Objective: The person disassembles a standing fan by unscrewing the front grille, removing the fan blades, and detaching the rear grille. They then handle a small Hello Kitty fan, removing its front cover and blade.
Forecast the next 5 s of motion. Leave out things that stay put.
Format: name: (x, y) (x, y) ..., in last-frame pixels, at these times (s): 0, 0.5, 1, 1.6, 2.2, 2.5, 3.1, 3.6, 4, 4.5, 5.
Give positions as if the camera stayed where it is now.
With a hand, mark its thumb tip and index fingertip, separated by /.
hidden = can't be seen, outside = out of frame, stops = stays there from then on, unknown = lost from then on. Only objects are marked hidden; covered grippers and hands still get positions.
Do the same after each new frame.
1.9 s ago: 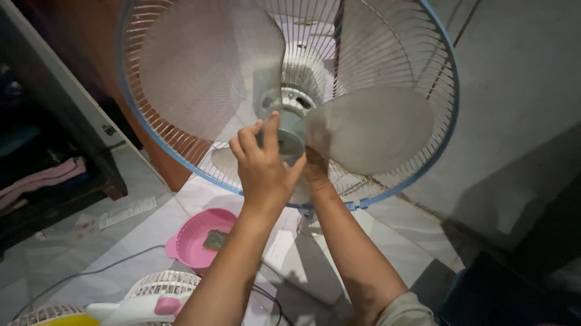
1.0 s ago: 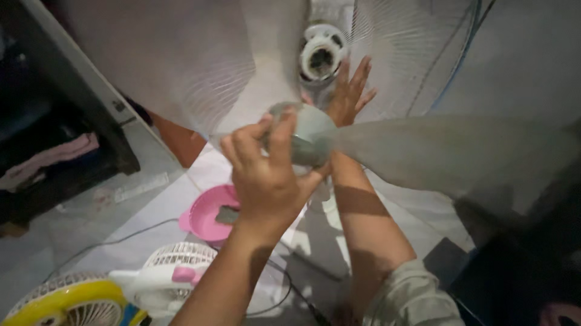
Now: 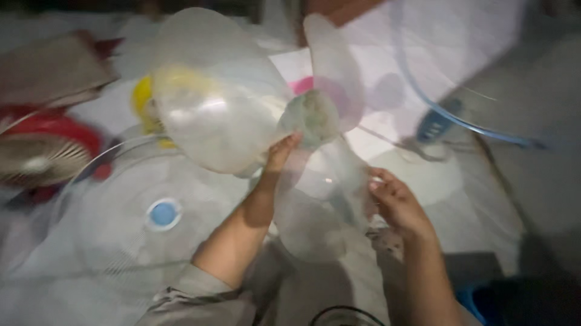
translucent three-blade fan propeller: (309, 120) (130, 207) (151, 228) (146, 215) hidden hidden hidden hidden hidden hidden hidden
blue-rimmed rear fan grille: (504, 41) (504, 41) (504, 41) (504, 41) (504, 41) outside outside outside outside stops
white plastic lock nut: outside outside outside outside outside outside (533, 8) (530, 5) (540, 4) (510, 20) (527, 1)
left hand: (299, 135)/(306, 126) (168, 225)/(171, 210) (163, 246)/(163, 236) (287, 172)/(276, 144) (403, 12)/outside outside outside outside outside outside outside
right hand: (372, 180)/(363, 170) (237, 194)/(234, 180) (267, 163)/(263, 149) (365, 140)/(367, 132) (546, 48)/outside outside (518, 19)/outside (503, 2)/outside (507, 9)/outside (485, 22)/outside (491, 3)/outside

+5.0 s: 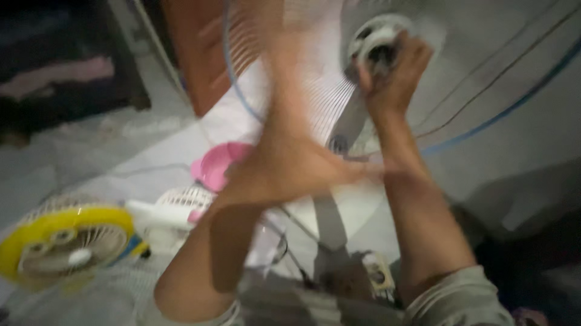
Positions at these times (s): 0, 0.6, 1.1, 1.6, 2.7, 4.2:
left hand: (335, 81)/outside (258, 103)/(265, 103) (257, 106)/(263, 105) (260, 111)/(265, 107) (261, 113)/(266, 110) (261, 115)/(266, 112)
right hand: (355, 65)/(398, 32) (373, 75)/(389, 31) (354, 51)/(407, 33) (359, 51)/(420, 24) (358, 55)/(408, 16) (372, 39)/(448, 6)

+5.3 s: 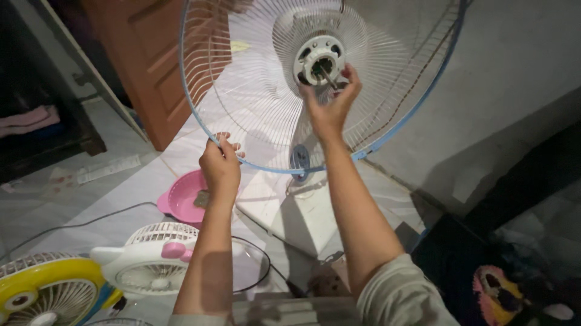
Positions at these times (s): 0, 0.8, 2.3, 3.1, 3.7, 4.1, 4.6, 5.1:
blue-rimmed rear fan grille: (320, 61) (319, 63) (318, 63) (316, 63) (317, 61) (309, 69) (307, 66) (308, 63)
white plastic lock nut: (321, 68) (322, 69) (321, 69) (319, 69) (318, 66) (309, 74) (310, 69) (311, 69)
left hand: (224, 138)/(229, 135) (221, 137)/(226, 134) (221, 137)/(226, 133) (219, 138)/(224, 135) (229, 134)/(227, 128) (223, 125)/(222, 118) stops
right hand: (305, 88)/(349, 68) (302, 85)/(356, 62) (299, 80)/(359, 58) (296, 77)/(352, 54) (296, 71)/(329, 46) (302, 92)/(307, 55) (298, 67)/(331, 50) (286, 87)/(327, 61)

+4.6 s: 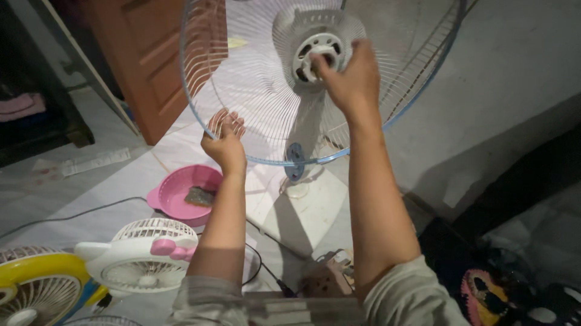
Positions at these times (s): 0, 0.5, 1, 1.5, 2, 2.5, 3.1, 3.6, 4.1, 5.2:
white plastic lock nut: (322, 62) (322, 63) (319, 56) (315, 58) (321, 62) (320, 62) (329, 73) (333, 170) (318, 175) outside
left hand: (228, 117)/(226, 111) (228, 120)/(227, 111) (226, 122)/(225, 112) (226, 119)/(224, 111) (229, 119)/(227, 111) (229, 119)/(226, 112) (227, 119)/(224, 112) (228, 118)/(228, 113) (244, 144)/(215, 127) outside
right hand: (311, 59)/(344, 43) (296, 79)/(339, 55) (302, 57)/(334, 42) (301, 66)/(325, 39) (298, 76)/(329, 40) (313, 82)/(332, 46) (320, 91)/(339, 55) (320, 182)/(345, 158) (312, 189)/(326, 165) outside

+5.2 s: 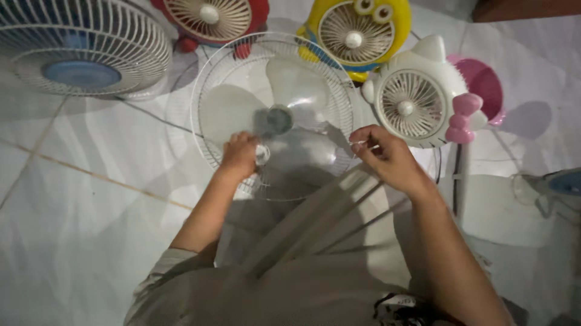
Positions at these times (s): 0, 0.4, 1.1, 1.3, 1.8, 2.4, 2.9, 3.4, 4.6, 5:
white plastic lock nut: (261, 154) (237, 99) stops
left hand: (258, 168)/(259, 140) (320, 163)/(321, 136) outside outside outside outside outside outside (554, 214)/(561, 202) (488, 41)/(493, 1)
right hand: (355, 147)/(353, 140) (425, 137)/(420, 136) outside outside outside outside outside outside outside outside

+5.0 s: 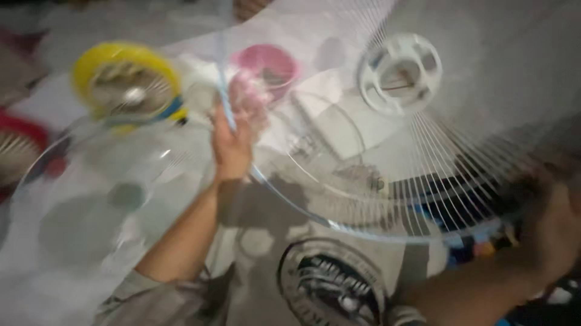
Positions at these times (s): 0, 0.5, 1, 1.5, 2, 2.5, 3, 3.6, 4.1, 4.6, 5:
translucent three-blade fan propeller: (125, 197) (125, 197) (125, 197) (125, 197) (125, 197) (125, 197) (125, 197) (119, 199) (125, 230) (133, 233) hidden
blue-rimmed rear fan grille: (400, 74) (48, 162) (119, 178) (138, 176) (104, 177) (104, 177) (104, 177) (95, 211) (109, 243) (116, 239) (116, 239)
white plastic lock nut: hidden (133, 225) (133, 225) (133, 225) (133, 225) (133, 225) (133, 225) (116, 245) hidden hidden hidden
white wire front fan grille: (123, 197) (123, 197) (123, 197) (123, 197) (123, 197) (123, 197) (123, 197) (113, 200) (113, 236) stops
left hand: (243, 111)/(232, 85) (9, 255)/outside (70, 247)/(67, 241) (91, 246)/(74, 247) (97, 209)/(60, 208) (95, 303)/(73, 302) (119, 313)/(87, 313) (133, 259)/(106, 264) (115, 301)/(117, 292) (86, 320)/(91, 312) (137, 208)/(118, 191)
right hand: (542, 178)/(541, 170) (219, 118)/(224, 121) (246, 161)/(247, 157) (237, 154)/(239, 152) (279, 82)/(277, 87) (188, 107)/(190, 103) (177, 169)/(179, 163) (197, 171)/(198, 170) (199, 174)/(204, 171) (212, 179)/(219, 174) (209, 149)/(191, 140)

